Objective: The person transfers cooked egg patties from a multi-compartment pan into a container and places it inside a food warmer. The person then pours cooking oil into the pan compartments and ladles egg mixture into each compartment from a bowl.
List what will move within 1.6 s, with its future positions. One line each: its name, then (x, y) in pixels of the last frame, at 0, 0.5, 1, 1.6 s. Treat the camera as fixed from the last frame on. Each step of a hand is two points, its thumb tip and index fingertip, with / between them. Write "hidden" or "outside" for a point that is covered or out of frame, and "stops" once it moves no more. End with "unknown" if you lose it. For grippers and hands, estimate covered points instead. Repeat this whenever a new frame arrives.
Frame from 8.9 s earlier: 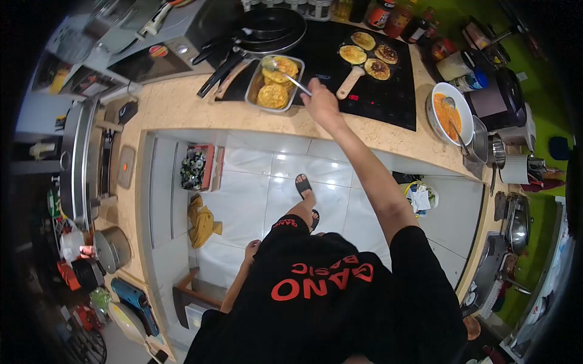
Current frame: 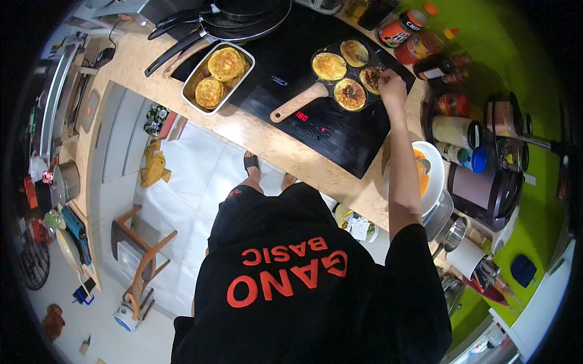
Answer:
metal spoon: (378, 72) (362, 72) (354, 112) (353, 112)
right hand: (382, 77)/(382, 75) (367, 73)/(370, 72) (359, 126)/(360, 125) (360, 127)/(361, 126)

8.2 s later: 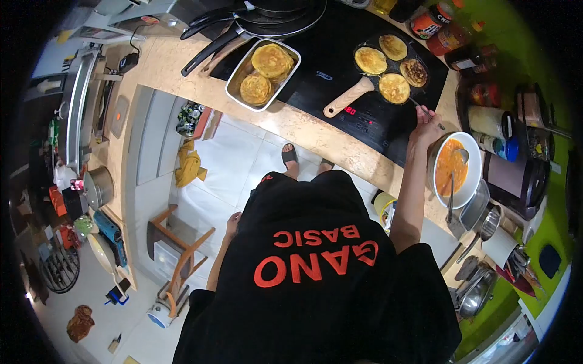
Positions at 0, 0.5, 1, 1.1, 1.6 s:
metal spoon: (415, 103) (418, 106) (344, 78) (308, 77) (285, 80)
golden egg patty: (394, 88) (394, 86) (302, 71) (267, 80) (248, 91)
right hand: (439, 114)/(428, 111) (443, 117)/(432, 114) (381, 77)/(365, 78) (344, 68)/(330, 73) (303, 63)/(296, 72)

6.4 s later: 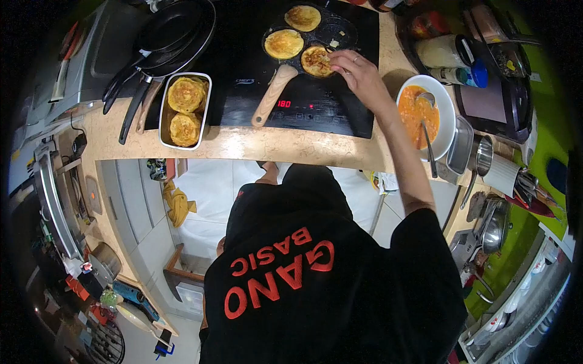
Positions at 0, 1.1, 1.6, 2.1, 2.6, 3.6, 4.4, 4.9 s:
metal spoon: (333, 55) (345, 41) (342, 30) (334, 33) (340, 35) (337, 38) (349, 40) (320, 29)
browned egg patty: (318, 61) (318, 62) (318, 62) (318, 62) (318, 62) (323, 62) (318, 61) (286, 51)
right hand: (337, 70)/(335, 64) (358, 30)/(350, 34) (358, 14)/(350, 20) (349, 26)/(342, 31) (353, 21)/(345, 27) (344, 25)/(339, 31) (363, 20)/(355, 31) (341, 4)/(332, 15)

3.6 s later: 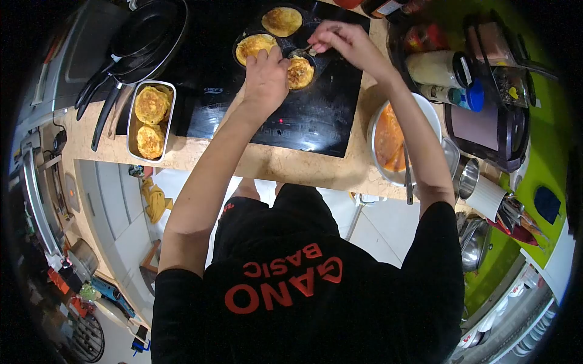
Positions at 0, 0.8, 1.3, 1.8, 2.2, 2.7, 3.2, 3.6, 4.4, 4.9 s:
metal spoon: (312, 48) (329, 49) (292, 38) (157, 107) (142, 111) (317, 113) (337, 62) (336, 51) (337, 51) (332, 58)
browned egg patty: (297, 73) (294, 70) (258, 59) (165, 123) (169, 127) stops
left hand: (281, 74)/(288, 64) (269, 72)/(277, 62) (225, 176)/(228, 160) (136, 210)/(132, 202) (129, 201)/(126, 193) (126, 149)/(129, 144) (143, 159)/(146, 158) (157, 161)/(158, 161) (158, 185)/(159, 179) (167, 197)/(169, 192)
right hand: (321, 34)/(315, 40) (347, 27)/(338, 39) (319, 9)/(307, 22) (158, 75)/(160, 89) (133, 88)/(142, 97) (366, 125)/(346, 117) (362, 67)/(353, 65) (367, 46)/(353, 48) (353, 50)/(350, 50) (353, 55)/(344, 56)

